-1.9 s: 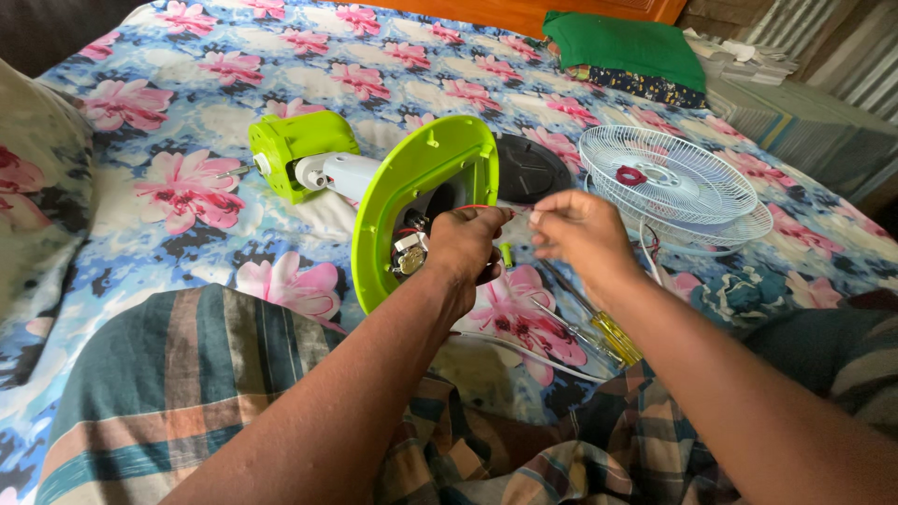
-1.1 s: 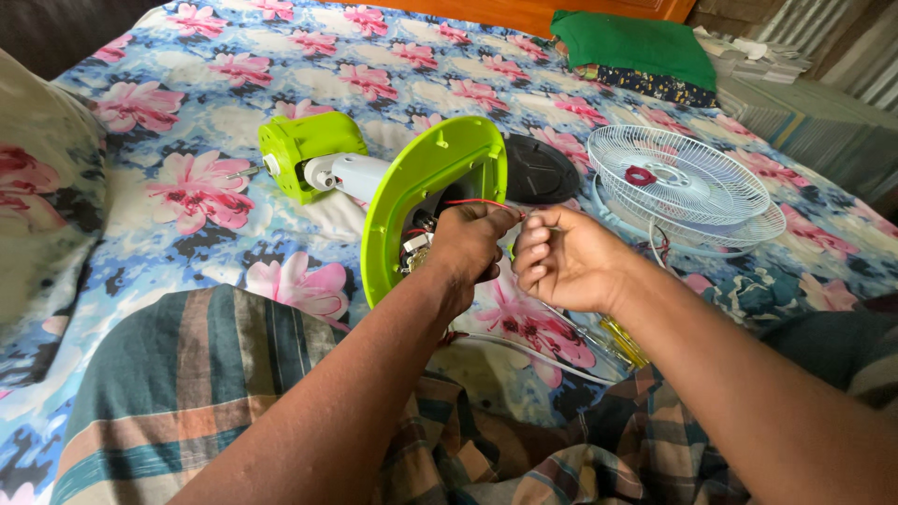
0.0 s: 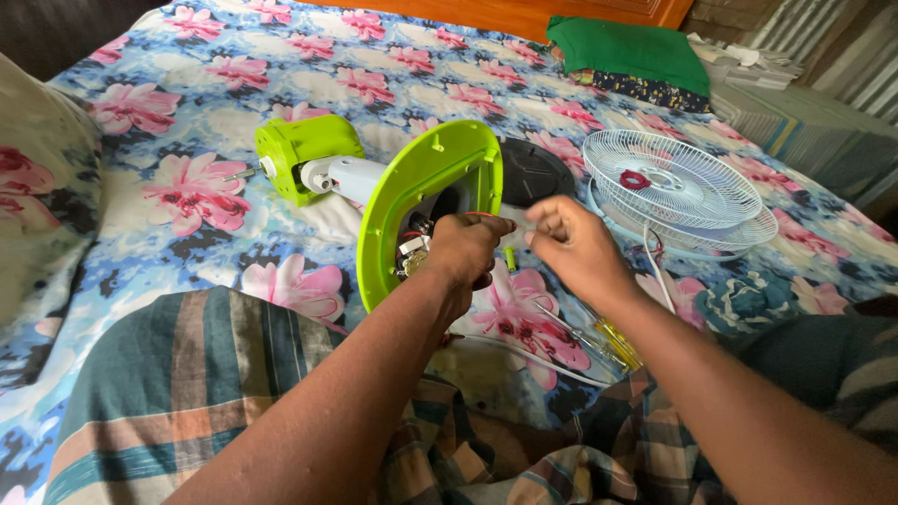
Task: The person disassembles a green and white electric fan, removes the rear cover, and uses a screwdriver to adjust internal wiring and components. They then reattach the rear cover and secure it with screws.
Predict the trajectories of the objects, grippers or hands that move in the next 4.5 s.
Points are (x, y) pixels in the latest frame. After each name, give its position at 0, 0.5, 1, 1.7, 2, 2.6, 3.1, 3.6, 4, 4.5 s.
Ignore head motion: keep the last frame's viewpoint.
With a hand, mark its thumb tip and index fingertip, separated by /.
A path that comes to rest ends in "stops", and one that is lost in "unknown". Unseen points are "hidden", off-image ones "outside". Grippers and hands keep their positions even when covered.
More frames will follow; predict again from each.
thin red fan wires: (485, 215) (505, 237) (493, 249) stops
left hand: (509, 222)/(509, 232) (520, 238)/(515, 252) (361, 175)/(374, 179) (421, 235)/(428, 244) (414, 249)/(419, 251) (417, 241)/(421, 251) (420, 245)/(423, 252) (420, 248)/(429, 254) (421, 250)/(433, 255) (419, 246)/(426, 258)
right hand: (530, 234)/(529, 230) (529, 234)/(544, 252) (541, 239)/(542, 254) (534, 246)/(530, 258) (532, 250)/(528, 263) (529, 252)/(524, 264) stops

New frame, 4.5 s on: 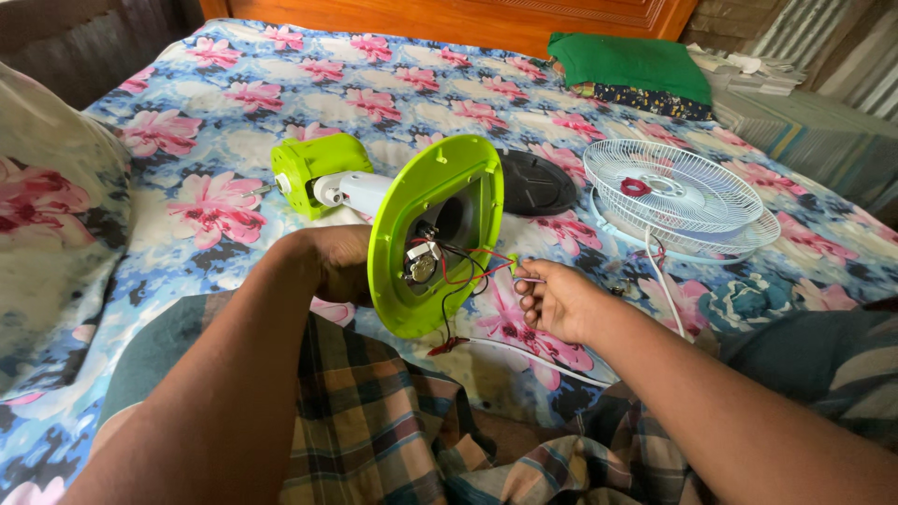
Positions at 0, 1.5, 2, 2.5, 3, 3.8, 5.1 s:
thin red fan wires: (492, 254) (500, 236) stops
white power cord with red clip: (537, 359) (537, 359) (543, 356) (553, 360) (569, 332) (564, 339) (539, 355)
left hand: (421, 255)/(428, 267) (304, 128)/(307, 130) (492, 339)/(472, 362) (493, 338)/(477, 330) (499, 280)/(515, 281) (530, 288)/(533, 286) (495, 278)/(509, 283)
right hand: (525, 264)/(521, 276) (508, 281)/(506, 286) (512, 294)/(512, 301) (514, 262)/(513, 273) (524, 258)/(513, 265) (521, 267)/(509, 273) (522, 279)/(510, 280)

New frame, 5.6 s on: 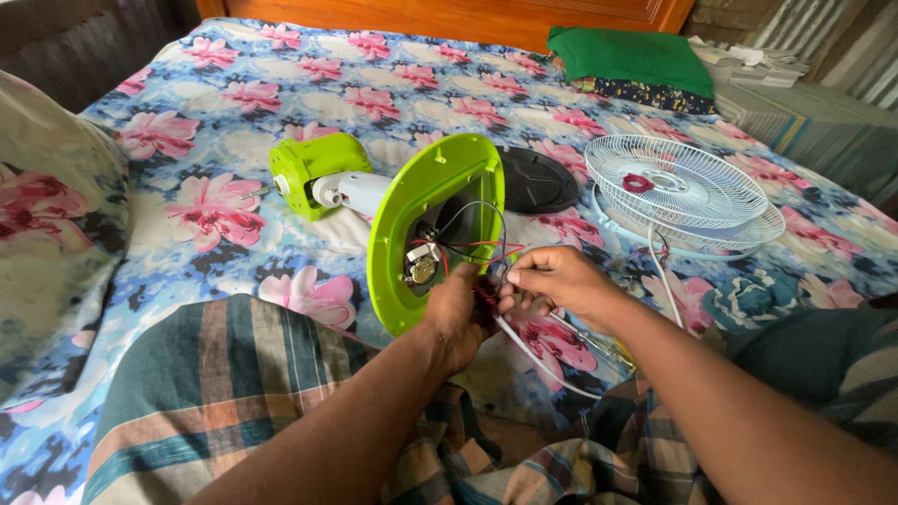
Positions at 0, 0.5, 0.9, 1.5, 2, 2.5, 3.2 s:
white power cord with red clip: (535, 359) (541, 366) (545, 357) (532, 366) (515, 365) (519, 375) (523, 387)
left hand: (473, 264)/(498, 278) (496, 297)/(498, 276) (494, 270)/(497, 273) (493, 247)/(499, 260) (498, 260)/(503, 268) (484, 259)/(497, 272) (504, 276)/(508, 277)
right hand: (515, 275)/(510, 282) (519, 261)/(514, 265) (519, 239)/(510, 243) (513, 259)/(509, 261) (511, 265)/(507, 273) (508, 269)/(507, 277) (514, 274)/(517, 287)

